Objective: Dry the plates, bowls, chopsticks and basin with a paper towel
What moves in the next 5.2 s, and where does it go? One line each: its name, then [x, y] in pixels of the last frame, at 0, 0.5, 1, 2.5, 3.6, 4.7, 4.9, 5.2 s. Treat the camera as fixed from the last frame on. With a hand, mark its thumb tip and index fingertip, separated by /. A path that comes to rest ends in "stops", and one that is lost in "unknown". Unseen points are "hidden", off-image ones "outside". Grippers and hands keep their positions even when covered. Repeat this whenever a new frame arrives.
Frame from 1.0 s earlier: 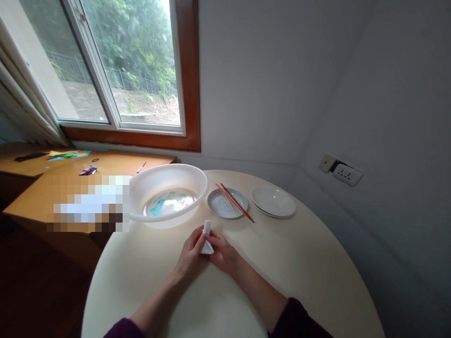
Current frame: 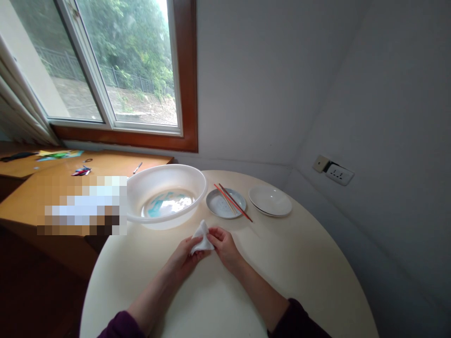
white paper towel: [202, 238] [194, 240] [188, 241] [193, 238] stops
bunch of red and brown chopsticks: [233, 202] [233, 202] [233, 202] [227, 197] [281, 237] [293, 243] [293, 239] [293, 238]
left hand: [204, 237]/[204, 236] [196, 243]/[195, 235] [193, 233]/[188, 239] [200, 230]/[196, 239] stops
right hand: [206, 235]/[207, 232] [209, 233]/[210, 233] [211, 232]/[210, 231] [225, 202]/[226, 196] [281, 239]/[273, 236] [293, 243]/[280, 234] [294, 237]/[282, 233] [293, 235]/[281, 232]

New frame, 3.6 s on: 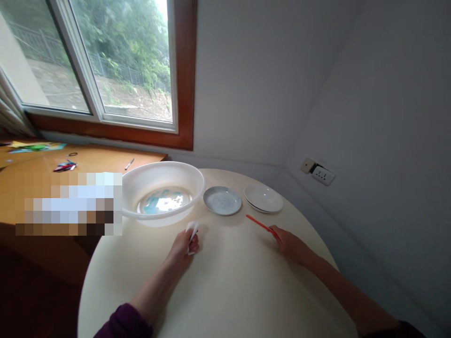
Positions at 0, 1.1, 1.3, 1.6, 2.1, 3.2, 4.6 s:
bunch of red and brown chopsticks: [275, 232] [285, 237] [285, 234] stops
right hand: [274, 234]/[267, 232] [285, 237]/[273, 230] [286, 232]/[274, 229] [285, 230]/[273, 228] [288, 230]/[273, 226] [289, 233]/[277, 229] [222, 221]/[221, 209]

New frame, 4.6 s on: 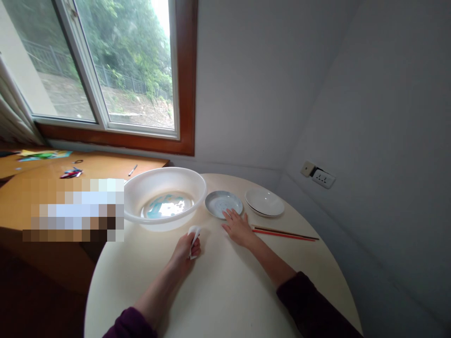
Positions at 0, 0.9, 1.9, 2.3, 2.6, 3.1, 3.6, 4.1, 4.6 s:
white paper towel: [194, 239] [210, 247] [212, 274] [225, 237] [231, 277] [212, 247] [220, 267] [230, 293] [240, 280]
blue-gray patterned plate: [224, 205] [232, 271] [230, 266] [228, 271] [228, 270] [228, 272] [230, 269] stops
left hand: [200, 232]/[196, 238] [208, 244]/[207, 246] [203, 241]/[204, 254] [203, 242]/[203, 254] [203, 242]/[203, 254] [203, 241]/[203, 254] [204, 239]/[204, 253] [204, 243]/[203, 256] [203, 244]/[203, 254]
right hand: [224, 225]/[223, 213] [239, 314]/[229, 306] [227, 288]/[215, 294] [233, 249]/[225, 245] [242, 275]/[239, 284] [217, 253]/[211, 246] [211, 269]/[202, 260] [241, 312]/[231, 305] [243, 292]/[245, 295]

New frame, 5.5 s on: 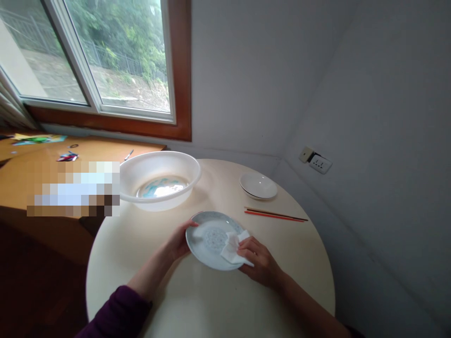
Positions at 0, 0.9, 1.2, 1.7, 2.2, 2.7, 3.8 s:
white paper towel: [235, 248] [232, 239] [228, 235] [222, 232] [228, 229] [222, 232] [216, 240]
blue-gray patterned plate: [218, 240] [215, 234] [214, 224] [208, 221] [213, 224] [208, 223] [205, 225]
left hand: [200, 225]/[206, 221] [197, 220]/[204, 220] [200, 221]/[207, 218] [192, 220]/[198, 215] [198, 219]/[205, 215] [191, 218]/[198, 215] [189, 216]/[190, 212]
right hand: [235, 261]/[238, 259] [228, 258]/[234, 248] [221, 250]/[230, 245] [217, 249]/[224, 241] [222, 249]/[231, 238] [217, 252]/[225, 240] [209, 256]/[220, 249]

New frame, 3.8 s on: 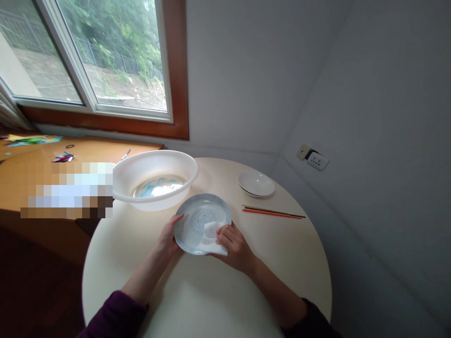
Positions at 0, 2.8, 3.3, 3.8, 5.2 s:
white paper towel: [214, 238] hidden hidden [229, 265] [242, 247]
blue-gray patterned plate: [202, 223] [216, 247] [214, 248] [205, 236] [206, 237]
left hand: [186, 215]/[187, 211] [202, 216]/[193, 213] [199, 217]/[198, 222] [190, 213]/[188, 222] [191, 214]/[189, 220]

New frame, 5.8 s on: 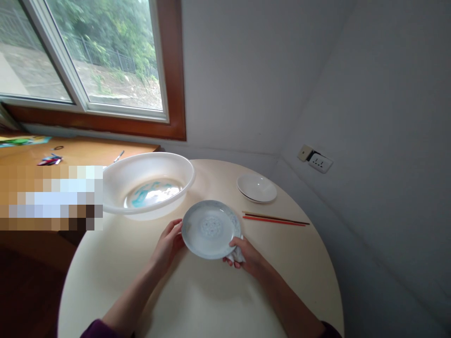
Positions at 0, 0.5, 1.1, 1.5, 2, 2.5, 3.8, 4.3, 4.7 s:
white paper towel: [237, 253] [233, 251] [228, 244] [215, 217] [216, 216] [214, 229] [201, 253] stops
blue-gray patterned plate: [211, 229] [212, 227] [212, 217] [213, 195] stops
left hand: [185, 221]/[187, 221] [194, 232]/[190, 222] [191, 229]/[187, 219] [189, 230]/[189, 220] [189, 230]/[190, 222] [191, 229]/[191, 227] [202, 242]/[204, 242] [202, 241]/[203, 242] [196, 234]/[200, 241]
right hand: [229, 244]/[222, 245] [226, 236]/[222, 242] [221, 229]/[218, 231] [217, 206]/[214, 206] [215, 207]/[214, 208] [208, 220]/[208, 224] [195, 253]/[190, 245] [194, 253]/[188, 246] [191, 251]/[190, 244]

